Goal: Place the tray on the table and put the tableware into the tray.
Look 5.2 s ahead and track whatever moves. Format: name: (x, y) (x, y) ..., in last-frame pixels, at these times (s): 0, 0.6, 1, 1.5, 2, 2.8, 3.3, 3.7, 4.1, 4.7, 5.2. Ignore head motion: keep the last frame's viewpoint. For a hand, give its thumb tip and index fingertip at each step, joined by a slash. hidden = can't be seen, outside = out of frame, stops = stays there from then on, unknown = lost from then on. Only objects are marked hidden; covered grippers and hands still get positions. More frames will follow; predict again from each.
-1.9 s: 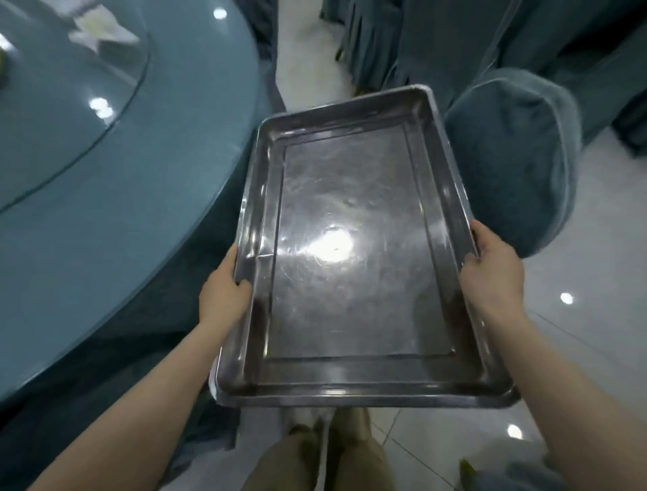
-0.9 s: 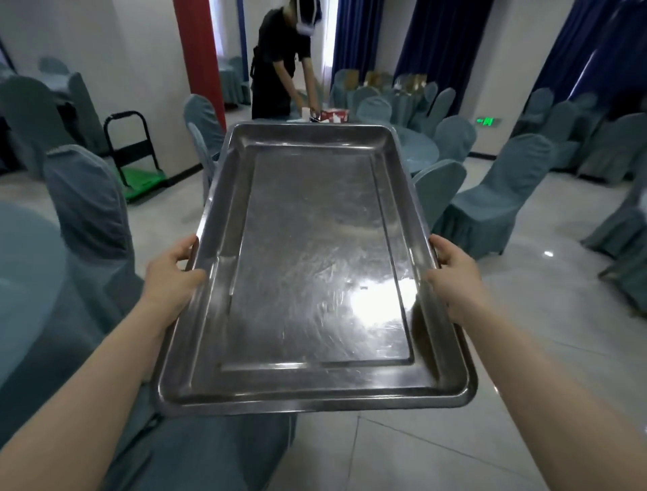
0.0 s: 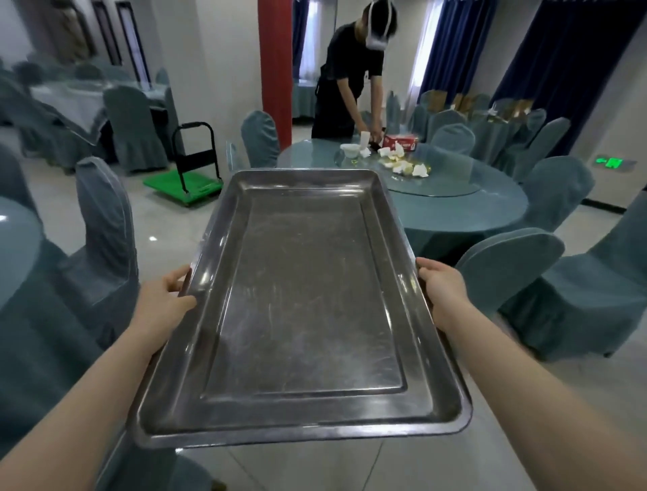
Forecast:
steel tray: (303, 302) (224, 253) (173, 225) (150, 184) (124, 159) (88, 140) (18, 142) outside outside outside outside
left hand: (191, 304)/(192, 265) (139, 264)/(122, 241) (94, 223)/(76, 203) (90, 170)/(75, 156) (69, 142)/(57, 129) (52, 123)/(33, 114) outside outside outside outside outside
right hand: (420, 279)/(403, 261) (298, 203)/(288, 193) (231, 183)/(231, 171) (199, 149)/(195, 138) (166, 132)/(165, 124) (117, 105)/(113, 99) (47, 96)/(39, 90) outside outside outside outside

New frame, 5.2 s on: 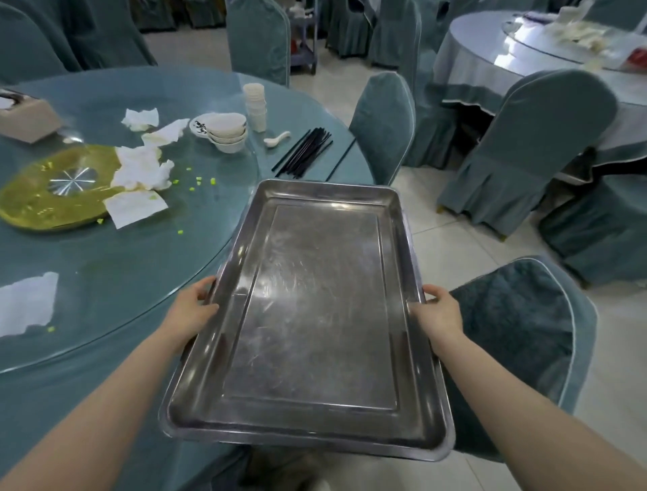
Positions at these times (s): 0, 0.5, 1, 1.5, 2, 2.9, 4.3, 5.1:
steel tray: (318, 309) (306, 306) (302, 299) (306, 306) stops
bundle of black chopsticks: (303, 153) (303, 153) (303, 153) (303, 153) (303, 153) (303, 153) (303, 153) (319, 163)
left hand: (216, 307)/(216, 277) (210, 302)/(199, 282) (253, 324)/(250, 298) (522, 303)/(527, 277) outside (450, 141)/(448, 132) (355, 183)/(339, 204) (357, 184)/(337, 201)
right hand: (410, 304)/(421, 287) (395, 314)/(398, 296) (406, 316)/(409, 300) (625, 308)/(601, 295) outside (494, 119)/(489, 115) (338, 160)/(301, 143) (335, 157)/(315, 154)

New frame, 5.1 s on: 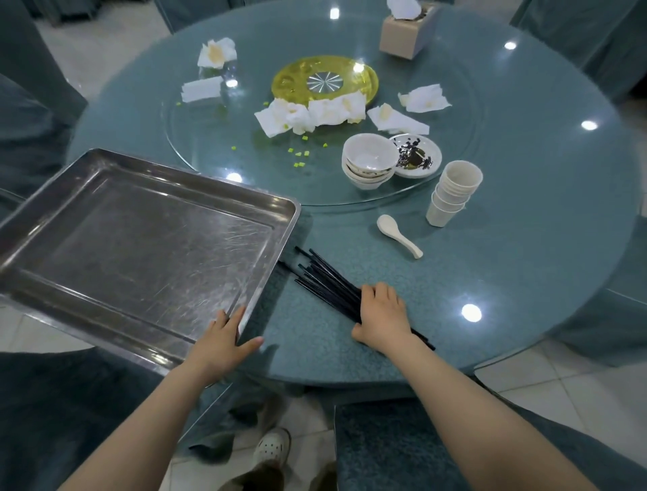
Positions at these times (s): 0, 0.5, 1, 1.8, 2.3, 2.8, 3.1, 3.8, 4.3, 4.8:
bundle of black chopsticks: (354, 299) (354, 310) (349, 320) (357, 324) (359, 323) (378, 303) (327, 276) (210, 235) (213, 217) (230, 204)
left hand: (263, 337)/(242, 300) (260, 338)/(241, 303) (307, 336)/(306, 287) (339, 330)/(354, 295) (343, 325)/(341, 305) (361, 303)/(360, 288) (273, 277)/(272, 260) (120, 245)/(124, 205) (122, 235)/(127, 223) (176, 274)/(141, 245)
right hand: (355, 324)/(363, 290) (360, 332)/(368, 303) (366, 332)/(366, 306) (364, 333)/(368, 307) (378, 316)/(374, 308) (400, 301)/(392, 293) (364, 279)/(351, 267) (229, 236)/(215, 230) (225, 219)/(215, 212) (235, 213)/(231, 197)

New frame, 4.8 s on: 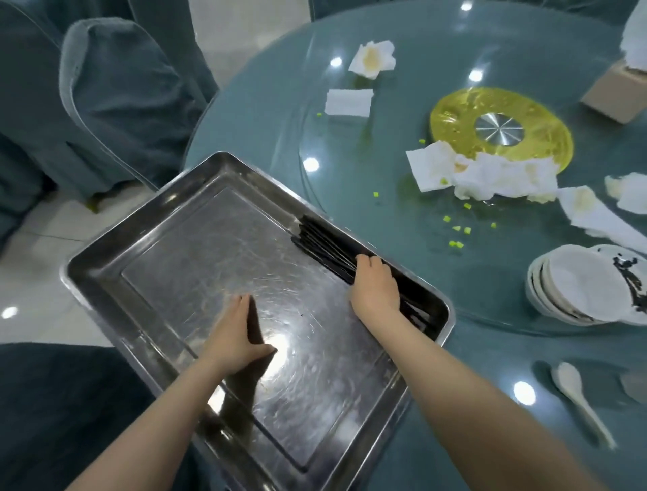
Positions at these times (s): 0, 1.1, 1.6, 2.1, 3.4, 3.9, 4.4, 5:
bundle of black chopsticks: (359, 271) (346, 267) stops
stack of white bowls: (578, 285) (574, 284) (500, 281) (364, 332) (369, 338) stops
small white dish with dark scraps: (629, 281) (629, 281) (629, 281) (629, 281) (629, 281) (629, 281) (613, 284) (455, 251)
stack of white cups: (636, 386) (636, 386) (636, 386) (636, 386) (636, 386) outside outside (592, 311)
left hand: (280, 346)/(248, 290) (369, 329)/(362, 285) (369, 316)/(366, 281) (329, 313)/(341, 320) (448, 335)/(463, 313) (552, 301)/(547, 285) (577, 288)/(567, 291) (412, 249)/(409, 244)
right hand: (361, 283)/(361, 260) (603, 294)/(563, 305) (503, 320)/(499, 305) (384, 362)/(378, 341) (625, 465)/(646, 455) outside outside (556, 325)/(602, 317)

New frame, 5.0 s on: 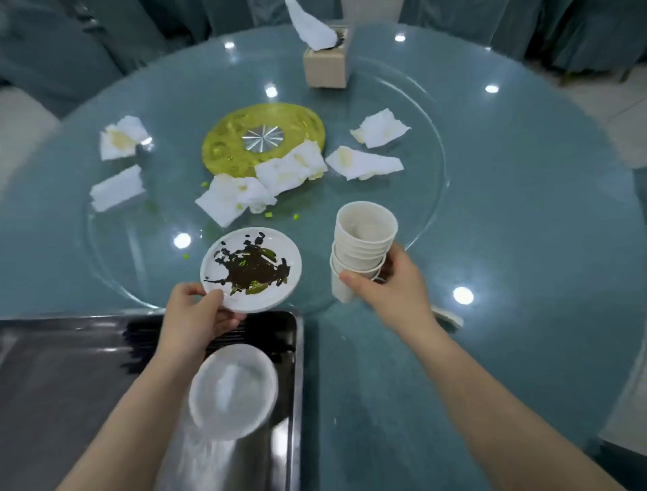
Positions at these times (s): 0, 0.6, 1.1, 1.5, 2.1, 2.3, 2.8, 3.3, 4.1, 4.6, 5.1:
small white dish with dark scraps: (251, 269) (130, 415) (156, 425) stops
stack of white cups: (361, 248) (212, 313) (177, 318) (76, 334) (70, 340) stops
white soup spoon: (448, 318) (448, 318) (448, 318) (448, 318) (448, 318) (448, 318) (448, 318) (417, 302) (286, 362) (185, 446) (129, 439)
left hand: (216, 293)/(213, 289) (96, 450)/(92, 427) (108, 442)/(104, 424) (105, 479)/(54, 429) (93, 480)/(57, 431) (43, 461)/(21, 421) (112, 388)/(115, 354) (220, 379)/(225, 352) (198, 414)/(196, 395) (145, 443)/(149, 436) outside
right hand: (340, 279)/(359, 251) (180, 352)/(216, 313) (149, 356)/(171, 324) (52, 373)/(80, 322) (48, 361)/(63, 324) (81, 346)/(85, 330) (302, 325)/(292, 321) (436, 330)/(427, 317) (314, 384)/(299, 370) (217, 435)/(195, 432) (156, 447)/(146, 438)

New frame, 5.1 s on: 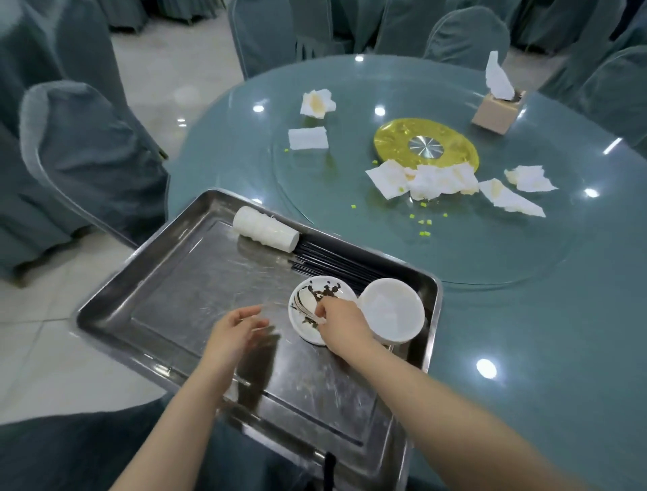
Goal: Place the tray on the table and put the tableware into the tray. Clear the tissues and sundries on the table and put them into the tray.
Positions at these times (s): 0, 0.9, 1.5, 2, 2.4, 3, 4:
left hand: (259, 319)/(263, 312) (456, 344)/(463, 334) outside outside outside outside/(644, 303) (511, 260)/(476, 246)
right hand: (325, 320)/(317, 312) (525, 374)/(529, 358) outside outside outside outside (536, 179)/(526, 186)

